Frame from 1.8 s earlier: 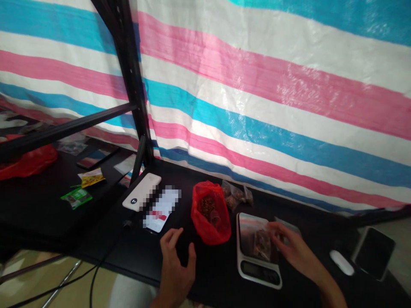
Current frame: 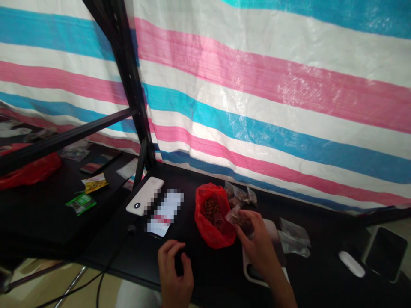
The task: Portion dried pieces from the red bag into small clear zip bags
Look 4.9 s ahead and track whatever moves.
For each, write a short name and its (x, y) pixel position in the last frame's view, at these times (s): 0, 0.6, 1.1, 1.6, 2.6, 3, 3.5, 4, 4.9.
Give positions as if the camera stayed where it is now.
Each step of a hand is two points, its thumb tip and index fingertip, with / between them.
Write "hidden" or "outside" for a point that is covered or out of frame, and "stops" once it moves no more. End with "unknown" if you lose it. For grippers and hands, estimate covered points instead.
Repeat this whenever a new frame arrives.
small clear zip bag: (240, 219) (245, 219) (264, 241) (264, 241) (242, 219) (235, 216) (267, 238) (267, 238) (238, 203)
left hand: (181, 251)/(184, 245) (179, 253)/(183, 247) (181, 253)/(184, 247) (183, 253)/(187, 248) (183, 254)/(189, 249) (182, 254)/(188, 249) (184, 253)/(189, 249) (184, 254)/(189, 248) (236, 210)/(238, 199)
right hand: (238, 224)/(239, 213) (242, 222)/(243, 210) (276, 248)/(281, 233) (289, 253)/(291, 238) (238, 222)/(237, 211) (232, 218)/(231, 207) (276, 244)/(285, 228) (279, 251)/(280, 236) (240, 210)/(241, 202)

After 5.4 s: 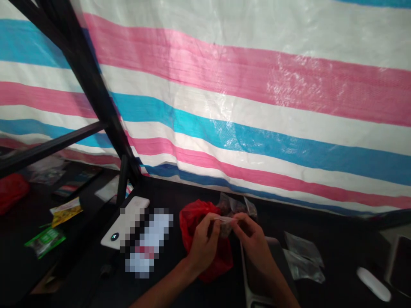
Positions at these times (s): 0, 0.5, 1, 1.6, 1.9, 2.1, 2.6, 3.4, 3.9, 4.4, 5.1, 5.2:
red plastic bag of dried pieces: (198, 233) (198, 233) (198, 233) (198, 233) (198, 233) (198, 233) (198, 233) (198, 233) (198, 233) (198, 233) (214, 238) (215, 238)
small clear zip bag: (225, 226) (226, 229) (226, 232) (236, 229) (281, 217) (263, 217) stops
small clear zip bag: (303, 248) (303, 248) (303, 248) (303, 248) (303, 248) (303, 248) (294, 239) (226, 231) (224, 245) (174, 256) (195, 224) (194, 222)
small clear plastic scoop cup: hidden hidden hidden hidden hidden hidden hidden hidden hidden (213, 242) (220, 230) (219, 229)
left hand: (220, 219)/(224, 223) (219, 223)/(226, 224) (220, 223)/(226, 224) (224, 231)/(226, 226) (217, 230)/(225, 228) (216, 232)/(226, 231) (217, 240)/(229, 242) (230, 237)/(234, 220) (230, 257)/(229, 231) (185, 247)/(172, 235) (200, 235)/(201, 211) (200, 235)/(202, 211)
right hand: (231, 222)/(231, 224) (230, 222)/(231, 228) (227, 225)/(227, 233) (244, 220)/(242, 223) (272, 209)/(272, 210) (261, 210)/(259, 207) (294, 230)/(289, 225) (235, 233)/(230, 230) (237, 237)/(231, 235) (218, 246)/(210, 230) (222, 232)/(216, 220) (222, 232)/(216, 220)

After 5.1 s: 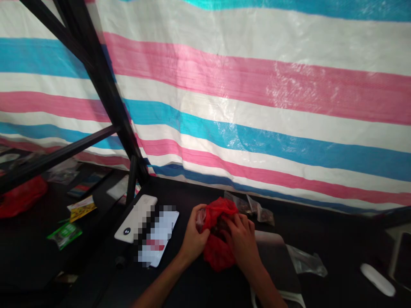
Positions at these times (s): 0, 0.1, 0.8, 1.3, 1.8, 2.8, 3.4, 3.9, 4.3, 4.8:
red plastic bag of dried pieces: (219, 233) (219, 233) (216, 232) (218, 235) (218, 235) (218, 235) (219, 233) (217, 236) (210, 227) (217, 237)
small clear zip bag: (201, 219) (200, 217) (196, 211) (210, 228) (209, 232) (204, 272) (191, 253) (182, 240) (199, 243) (188, 235)
small clear plastic scoop cup: (224, 225) (223, 224) (221, 221) (218, 223) (215, 228) (225, 224) (221, 227) (227, 238) (217, 230) (232, 228)
left hand: (206, 230)/(206, 207) (206, 229)/(206, 207) (202, 216)/(196, 198) (209, 231)/(213, 212) (215, 235)/(215, 222) (210, 253)/(202, 263) (199, 247)/(192, 247) (187, 235)/(184, 233) (200, 239)/(194, 236) (195, 226)/(191, 224)
right hand: (226, 227)/(220, 217) (226, 228)/(220, 216) (224, 224)/(223, 214) (221, 229)/(216, 214) (220, 233)/(213, 220) (227, 228)/(221, 221) (229, 231)/(220, 222) (228, 241)/(224, 238) (221, 237)/(214, 228) (234, 234)/(229, 222)

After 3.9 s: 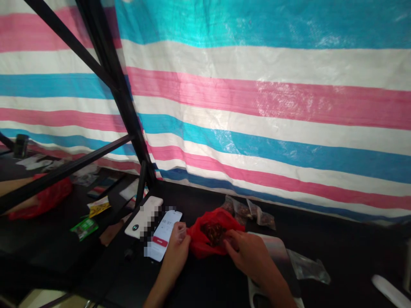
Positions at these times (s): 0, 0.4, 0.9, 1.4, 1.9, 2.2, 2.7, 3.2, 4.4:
red plastic bag of dried pieces: (214, 233) (209, 224) (213, 233) (212, 230) (213, 227) (210, 223) (210, 223) (210, 223) (213, 235)
small clear zip bag: (182, 231) (198, 235) (188, 226) (191, 226) (195, 228) (190, 247) (206, 239) (206, 239) (179, 247)
small clear plastic scoop cup: (226, 239) (216, 231) (230, 227) (219, 229) (218, 233) (221, 231) (214, 231) (211, 237) (234, 223)
left hand: (188, 233)/(185, 231) (200, 238)/(195, 235) (195, 225)/(192, 223) (195, 227)/(195, 224) (203, 224)/(200, 222) (198, 239)/(193, 233) (216, 236)/(213, 233) (211, 239)/(209, 229) (190, 234)/(186, 240)
right hand: (227, 241)/(224, 239) (221, 237)/(214, 228) (231, 233)/(227, 222) (223, 234)/(217, 227) (222, 239)/(216, 232) (227, 234)/(221, 224) (222, 235)/(214, 226) (218, 242)/(209, 230) (237, 229)/(236, 217)

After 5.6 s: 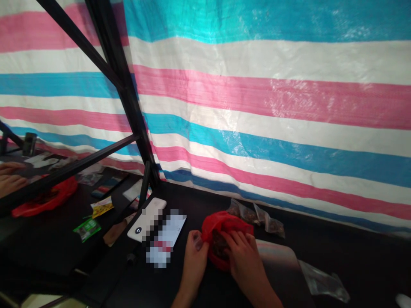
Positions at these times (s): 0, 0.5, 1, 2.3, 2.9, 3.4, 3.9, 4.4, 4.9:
small clear zip bag: (197, 242) (201, 250) (204, 248) (200, 247) (200, 243) (210, 252) (200, 254) (203, 251) (204, 254)
small clear plastic scoop cup: (222, 242) (221, 239) (209, 244) (227, 243) (226, 241) (216, 247) (223, 242) (226, 244) (221, 240)
left hand: (210, 238)/(204, 237) (207, 242)/(207, 240) (210, 247)/(210, 242) (212, 240)/(204, 243) (211, 236)/(205, 239) (213, 248)/(214, 242) (203, 242)/(202, 245) (214, 246)/(207, 245) (210, 245)/(209, 245)
right hand: (229, 245)/(220, 235) (230, 242)/(221, 233) (222, 252)/(207, 246) (232, 246)/(228, 239) (232, 244)/(224, 236) (226, 251)/(213, 242) (235, 246)/(222, 238) (234, 252)/(224, 243) (229, 247)/(221, 236)

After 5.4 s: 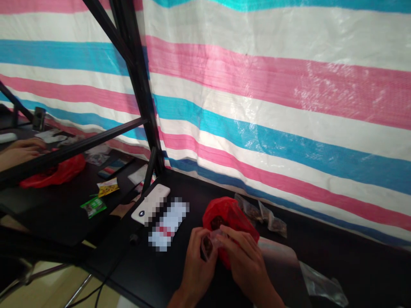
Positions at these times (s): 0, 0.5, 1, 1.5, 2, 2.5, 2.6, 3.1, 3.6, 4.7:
red plastic bag of dried pieces: (228, 226) (228, 226) (221, 236) (219, 240) (228, 232) (221, 234) stops
small clear zip bag: (207, 247) (201, 242) (207, 257) (198, 252) (204, 237) (199, 241) (201, 243) (203, 247) (196, 255) (235, 248)
small clear plastic scoop cup: (216, 237) (222, 238) (227, 241) (224, 241) (225, 232) (221, 236) (218, 234) (216, 239) (201, 253) hidden
left hand: (214, 242)/(214, 236) (211, 240)/(209, 238) (216, 253)/(210, 252) (213, 249)/(205, 242) (215, 240)/(210, 236) (210, 237)/(206, 234) (210, 238)/(208, 238) (212, 242)/(209, 240) (199, 244)/(197, 244) (219, 267)/(217, 243)
right hand: (230, 244)/(215, 235) (230, 241)/(220, 233) (232, 248)/(224, 239) (231, 242)/(226, 234) (230, 237)/(226, 228) (227, 238)/(221, 228) (225, 240)/(219, 229) (223, 244)/(215, 232) (203, 273)/(199, 257) (254, 245)/(255, 231)

